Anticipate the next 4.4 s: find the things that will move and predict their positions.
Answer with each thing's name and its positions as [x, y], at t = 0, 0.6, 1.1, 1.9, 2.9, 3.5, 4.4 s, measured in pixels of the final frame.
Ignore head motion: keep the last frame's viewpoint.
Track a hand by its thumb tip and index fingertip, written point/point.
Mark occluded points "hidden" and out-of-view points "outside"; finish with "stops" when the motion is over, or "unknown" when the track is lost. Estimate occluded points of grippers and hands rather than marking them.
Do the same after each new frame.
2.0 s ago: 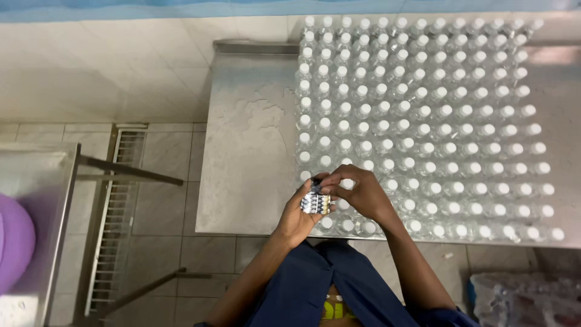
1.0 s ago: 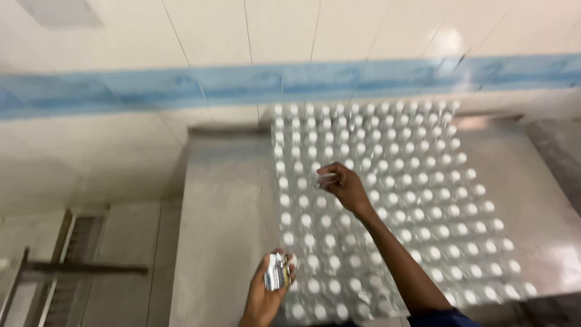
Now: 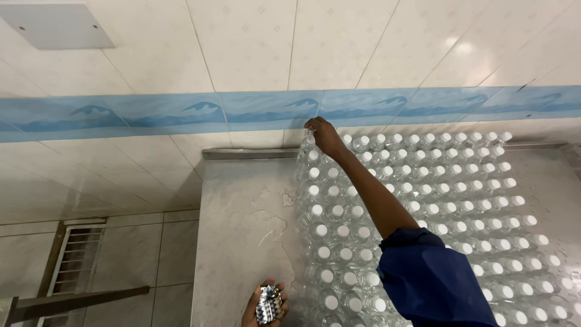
bundle of printed plastic cap seals: [268, 304] [275, 301] [276, 301] [282, 237] [310, 262] [296, 253] [279, 258]
clear plastic cap seal: hidden hidden hidden hidden hidden [320, 197] [313, 146]
left hand: [257, 288]/[272, 281] [264, 286]/[278, 280] [265, 285]/[280, 280] [264, 219]/[287, 212] [303, 246]/[312, 239] [288, 241]/[297, 232] [270, 247]/[281, 239]
right hand: [318, 131]/[306, 128] [327, 136]/[303, 131] [312, 145]/[304, 137] [292, 226]/[292, 218] [318, 252]/[318, 242] [322, 202]/[321, 189] [316, 146]/[308, 140]

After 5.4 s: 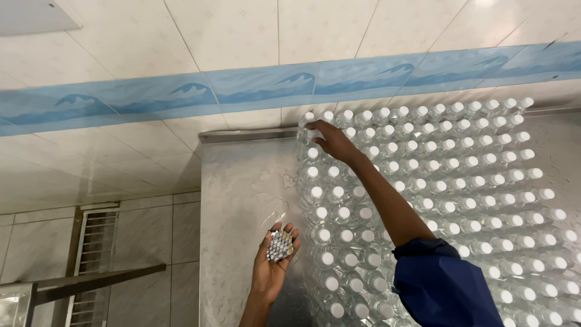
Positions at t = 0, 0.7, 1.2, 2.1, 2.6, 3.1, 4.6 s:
bundle of printed plastic cap seals: [280, 245] [286, 234] [318, 239] [301, 248] [276, 253] [287, 252] [282, 252]
clear plastic cap seal: hidden hidden hidden [320, 200] [311, 144] [312, 151] hidden
left hand: [269, 236]/[281, 225] [268, 223]/[287, 215] [302, 222]/[321, 213] [297, 238]/[301, 229] [271, 244]/[277, 233] [281, 243]/[288, 233] [264, 241]/[285, 232]
right hand: [313, 140]/[306, 127] [309, 163]/[308, 151] [327, 239]/[330, 228] [324, 204]/[320, 198] [313, 143]/[309, 138] [318, 156]/[313, 137] [305, 175]/[304, 161]

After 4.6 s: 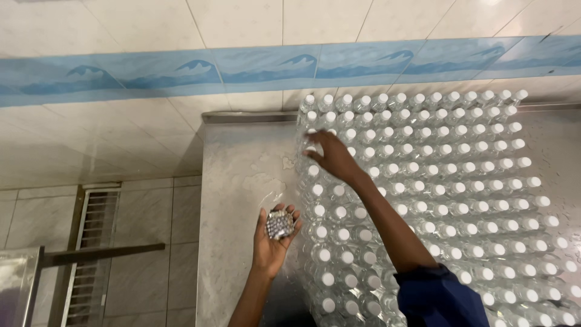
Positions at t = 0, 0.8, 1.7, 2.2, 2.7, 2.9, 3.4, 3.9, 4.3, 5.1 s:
bundle of printed plastic cap seals: [280, 224] [300, 240] [267, 244] [271, 241] [268, 242] [268, 242] [269, 242] [273, 238] [288, 234] [294, 247]
left hand: [263, 212]/[283, 206] [292, 225]/[300, 216] [256, 234]/[267, 224] [260, 230]/[272, 221] [258, 231]/[269, 223] [258, 231]/[269, 223] [258, 233]/[269, 223] [263, 227]/[274, 217] [274, 223]/[286, 211] [288, 234]/[292, 230]
right hand: [304, 152]/[304, 140] [305, 225]/[305, 215] [305, 140]/[304, 137] [312, 142]/[312, 143] [314, 147]/[314, 147] [314, 153]/[315, 146] [308, 156]/[315, 150] [313, 159]/[314, 147] [295, 237]/[300, 223] [295, 238]/[298, 223]

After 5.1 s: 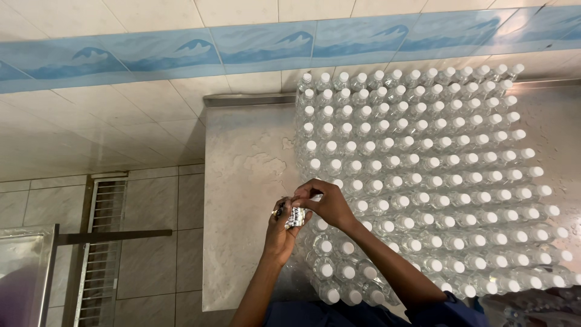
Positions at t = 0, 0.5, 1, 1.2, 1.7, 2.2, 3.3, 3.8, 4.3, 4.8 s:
bundle of printed plastic cap seals: [293, 215] [290, 211] [285, 207] [282, 208] [279, 207] [280, 208] [294, 211] [286, 211] stops
clear plastic cap seal: hidden [300, 184] [310, 138] [309, 136] [310, 144] [312, 144] hidden hidden hidden hidden
left hand: [288, 203]/[291, 200] [286, 201]/[290, 195] [281, 197]/[285, 190] [276, 198]/[281, 191] [274, 198]/[279, 191] [273, 199]/[279, 192] [285, 201]/[292, 194] [281, 200]/[287, 195] [276, 201]/[283, 195] [277, 202]/[284, 196]
right hand: [294, 205]/[297, 192] [299, 185]/[299, 176] [313, 141]/[311, 132] [313, 137]/[309, 132] [316, 147]/[311, 138] [313, 153]/[308, 140] [299, 199]/[299, 191] [313, 169]/[315, 158] [321, 159]/[314, 152] [314, 169]/[317, 158]

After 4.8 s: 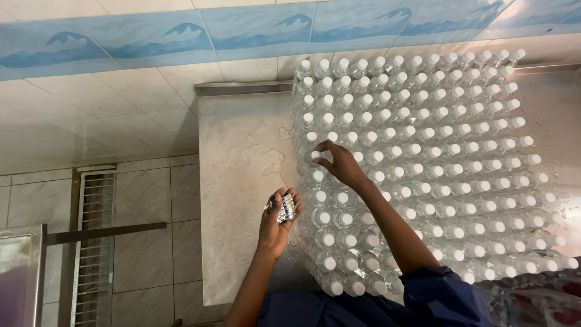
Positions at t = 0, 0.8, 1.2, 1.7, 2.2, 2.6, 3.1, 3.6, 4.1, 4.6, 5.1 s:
bundle of printed plastic cap seals: [285, 208] [296, 207] [297, 210] [295, 207] [290, 209] [288, 211] [289, 213] [299, 213] [302, 215] [296, 216] [286, 223]
clear plastic cap seal: hidden hidden hidden [310, 186] [317, 169] [318, 174] [318, 175] hidden hidden hidden hidden
clear plastic cap seal: hidden hidden hidden hidden hidden hidden hidden hidden hidden [333, 178] [344, 108]
left hand: [278, 198]/[285, 191] [287, 193]/[295, 185] [288, 197]/[296, 189] [288, 197]/[294, 190] [281, 199]/[288, 192] [279, 203]/[286, 195] [279, 203]/[286, 195] [291, 198]/[298, 193] [297, 205]/[301, 197] [292, 207]/[296, 199] [279, 213]/[284, 206]
right hand: [315, 162]/[318, 151] [295, 203]/[301, 191] [300, 203]/[303, 196] [312, 190]/[311, 177] [321, 171]/[315, 166] [323, 179]/[319, 172] [318, 183]/[317, 164] [301, 212]/[306, 197] [309, 207]/[311, 200] [335, 182]/[335, 170] [349, 112]/[347, 100]

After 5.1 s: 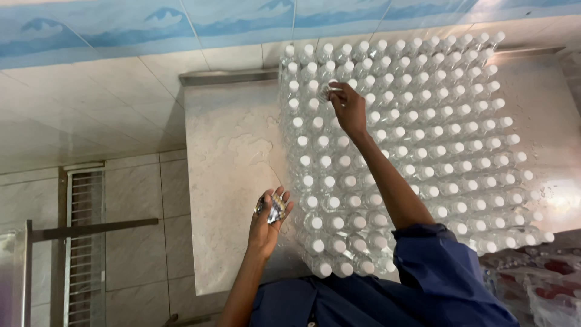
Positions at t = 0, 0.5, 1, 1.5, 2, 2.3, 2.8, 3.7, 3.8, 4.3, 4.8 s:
bundle of printed plastic cap seals: [274, 208] [255, 213] [256, 206] [257, 207] [259, 196] [273, 178] [285, 189] [276, 179] [273, 178] [262, 180] [267, 182]
clear plastic cap seal: [328, 92] [313, 42] [309, 48] [311, 51] hidden hidden hidden hidden hidden hidden hidden
clear plastic cap seal: hidden hidden hidden hidden hidden hidden hidden [310, 95] [313, 69] [311, 62] [312, 69]
left hand: [267, 199]/[272, 192] [245, 205]/[251, 198] [247, 197]/[253, 193] [247, 198]/[253, 193] [249, 188]/[255, 183] [260, 167]/[268, 161] [275, 178]/[283, 171] [268, 170]/[273, 165] [264, 170]/[271, 167] [253, 173]/[259, 168] [258, 175]/[264, 171]
right hand: [334, 95]/[331, 84] [318, 42]/[314, 33] [315, 45]/[309, 40] [307, 57]/[309, 40] [311, 55]/[309, 42] [276, 164]/[279, 152] [287, 179]/[286, 165] [315, 92]/[308, 94] [315, 71]/[314, 64] [315, 57]/[311, 53] [311, 76]/[311, 60]

